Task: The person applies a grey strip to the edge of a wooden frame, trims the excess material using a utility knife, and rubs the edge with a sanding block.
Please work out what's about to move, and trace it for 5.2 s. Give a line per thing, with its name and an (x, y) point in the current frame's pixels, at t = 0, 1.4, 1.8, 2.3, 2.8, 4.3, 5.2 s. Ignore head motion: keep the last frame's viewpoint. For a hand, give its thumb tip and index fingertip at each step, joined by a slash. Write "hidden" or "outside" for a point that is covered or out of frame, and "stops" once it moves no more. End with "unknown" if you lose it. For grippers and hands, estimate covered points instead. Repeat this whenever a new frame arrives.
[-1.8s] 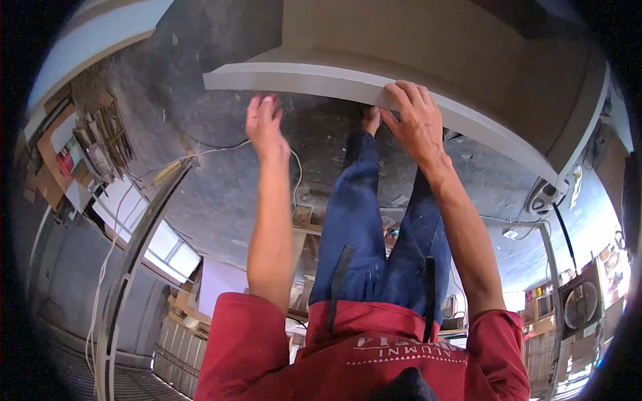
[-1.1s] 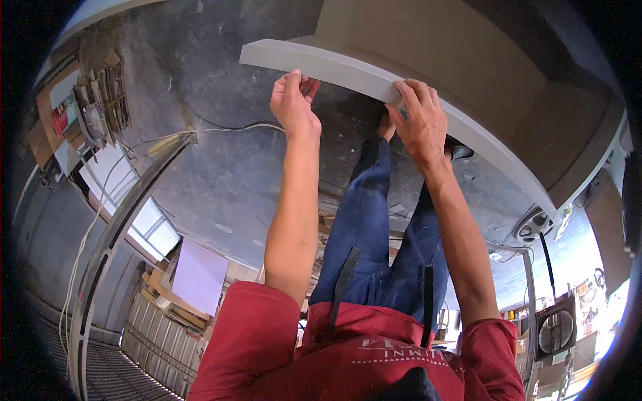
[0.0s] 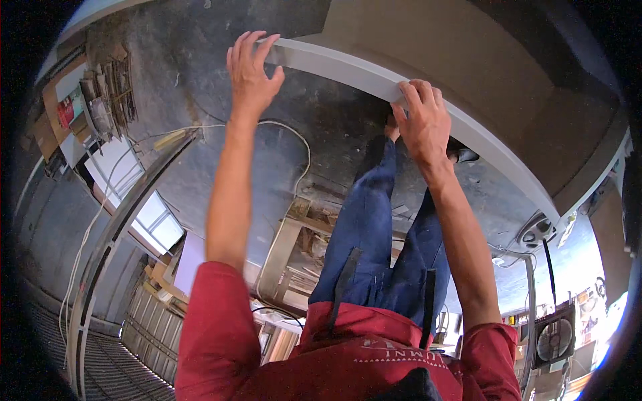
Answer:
long grey edging strip: (393, 86) (394, 88) (460, 127) (514, 167) (536, 191) (531, 185) (530, 184)
left hand: (277, 65)/(276, 35) (258, 52)/(259, 32) (260, 49)/(258, 26) (498, 172)/(515, 163) (540, 202)/(554, 198) (547, 211)/(555, 206) (542, 209)/(554, 203)
right hand: (399, 109)/(403, 86) (402, 105)/(405, 84) (394, 110)/(398, 87) (448, 208)/(454, 197) (501, 232)/(506, 228) (550, 215)/(552, 216) (551, 217)/(548, 213)

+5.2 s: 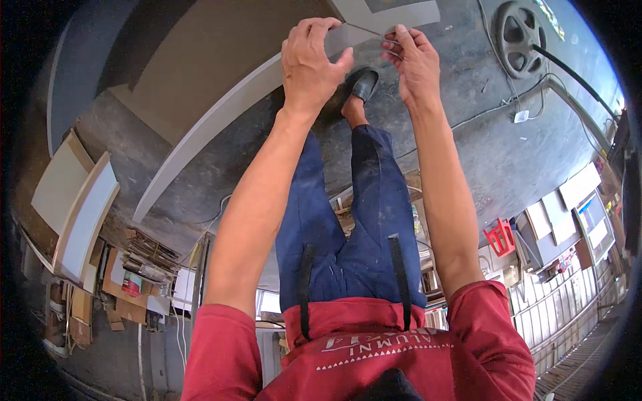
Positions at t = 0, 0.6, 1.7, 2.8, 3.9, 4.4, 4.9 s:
left hand: (347, 50)/(337, 23) (345, 47)/(334, 24) (341, 32)/(341, 21) (350, 45)/(344, 32) (337, 64)/(333, 34) (337, 43)/(339, 29) (341, 34)/(342, 23)
right hand: (400, 27)/(395, 30) (391, 27)/(379, 29) (366, 20)/(381, 12) (354, 9)/outside (430, 19)/(422, 23) (432, 10)/(426, 16) (409, 20)/(405, 23)

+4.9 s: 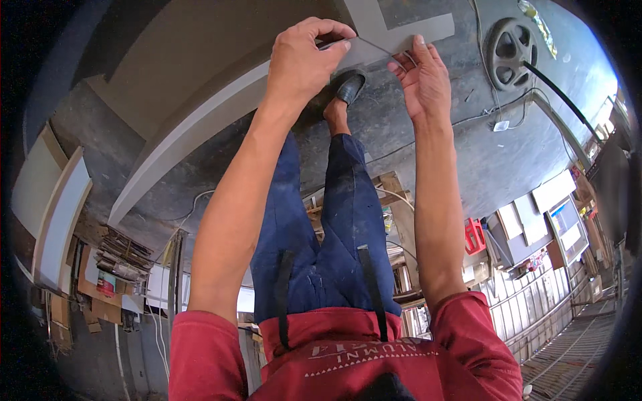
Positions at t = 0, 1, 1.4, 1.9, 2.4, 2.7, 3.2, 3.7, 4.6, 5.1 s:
long grey edging strip: (239, 99) (256, 103) (273, 107) (266, 109) (261, 96) (243, 99) (233, 105) (219, 109) (200, 115) (245, 105)
left hand: (347, 45)/(349, 33) (343, 41)/(345, 29) (346, 60)/(343, 32) (340, 64)/(343, 36) (267, 76)/(263, 67) (228, 124)/(210, 104) (219, 127)/(205, 106) (207, 142)/(189, 127) (292, 68)/(295, 56) (344, 42)/(347, 34)
right hand: (418, 38)/(412, 40) (397, 48)/(393, 48) (402, 50)/(392, 47) (399, 48)/(390, 46) (403, 48)/(396, 49) (317, 87)/(321, 61) (297, 85)/(283, 68) (299, 87)/(286, 67) (308, 105)/(297, 82) (392, 61)/(395, 57)

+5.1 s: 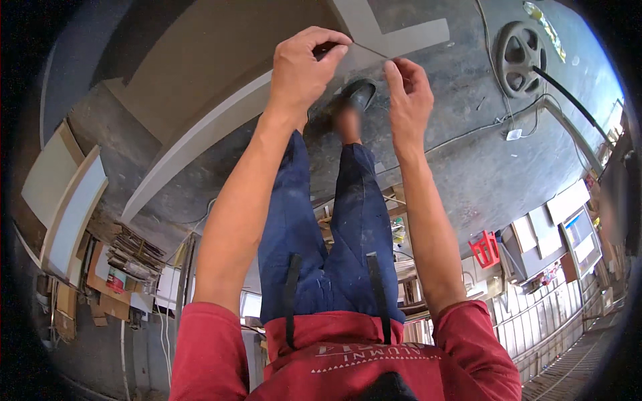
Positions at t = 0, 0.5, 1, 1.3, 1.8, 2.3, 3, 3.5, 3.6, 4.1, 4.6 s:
long grey edging strip: (241, 106) (246, 106) (243, 113) (251, 109) (251, 103) (222, 101) (229, 66) (200, 127) stops
red utility knife: hidden hidden hidden hidden hidden (419, 310) (419, 310) (418, 293) (422, 300) (474, 303) (472, 196)
left hand: (343, 48)/(346, 41) (347, 44)/(338, 40) (345, 40)/(336, 38) (330, 41)/(325, 24) (344, 94)/(360, 43) (273, 70)/(279, 45) (293, 69)/(296, 59) (251, 174)/(249, 155) (228, 179)/(229, 165) (269, 146)/(268, 123) (336, 66)/(335, 28)
right hand: (391, 65)/(395, 62) (394, 53)/(385, 54) (385, 52)/(376, 54) (381, 60)/(380, 56) (374, 221)/(380, 209) (370, 243)/(372, 235) (415, 310)/(415, 310) (419, 293)/(413, 291) (421, 299)/(419, 300) (470, 303)/(471, 299) (469, 203)/(478, 188)

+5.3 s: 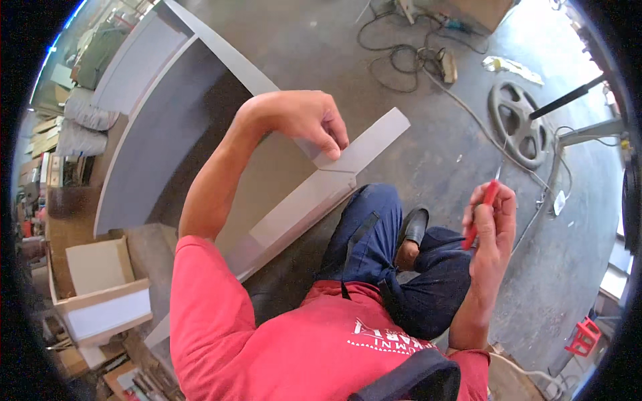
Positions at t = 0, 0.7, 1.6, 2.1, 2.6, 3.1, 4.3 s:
long grey edging strip: (281, 221) (298, 221) (299, 228) (299, 229) (299, 229) (300, 223) (302, 224)
red utility knife: (485, 204) (371, 176) (367, 174) (352, 211) (323, 200) (391, 168) (383, 172)
left hand: (336, 159)/(341, 147) (355, 160)/(356, 154) (356, 161)/(358, 152) (360, 160)/(360, 153) (357, 160)/(357, 152) stops
right hand: (484, 200)/(483, 182) (379, 185)/(378, 170) (373, 182)/(378, 171) (353, 212)/(336, 188) (332, 199)/(322, 184) (395, 178)/(395, 163) (395, 182)/(394, 174)

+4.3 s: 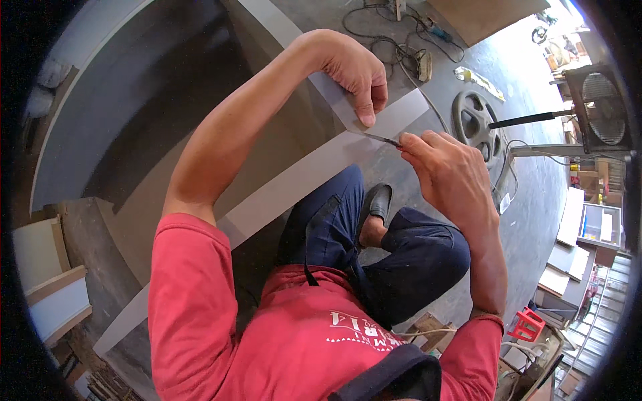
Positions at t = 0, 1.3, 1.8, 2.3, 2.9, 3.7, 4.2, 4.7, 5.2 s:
red utility knife: (399, 145) (386, 143) (410, 147) (386, 142) (387, 142) (400, 146) (383, 143) (382, 143) (415, 151)
right hand: (411, 156)/(410, 148) (396, 152)/(399, 144) (426, 159)/(425, 150) (398, 153)/(397, 141) (413, 159)/(403, 146) (411, 158)/(410, 143) (395, 156)/(394, 143) (401, 156)/(396, 143) (437, 164)/(433, 153)

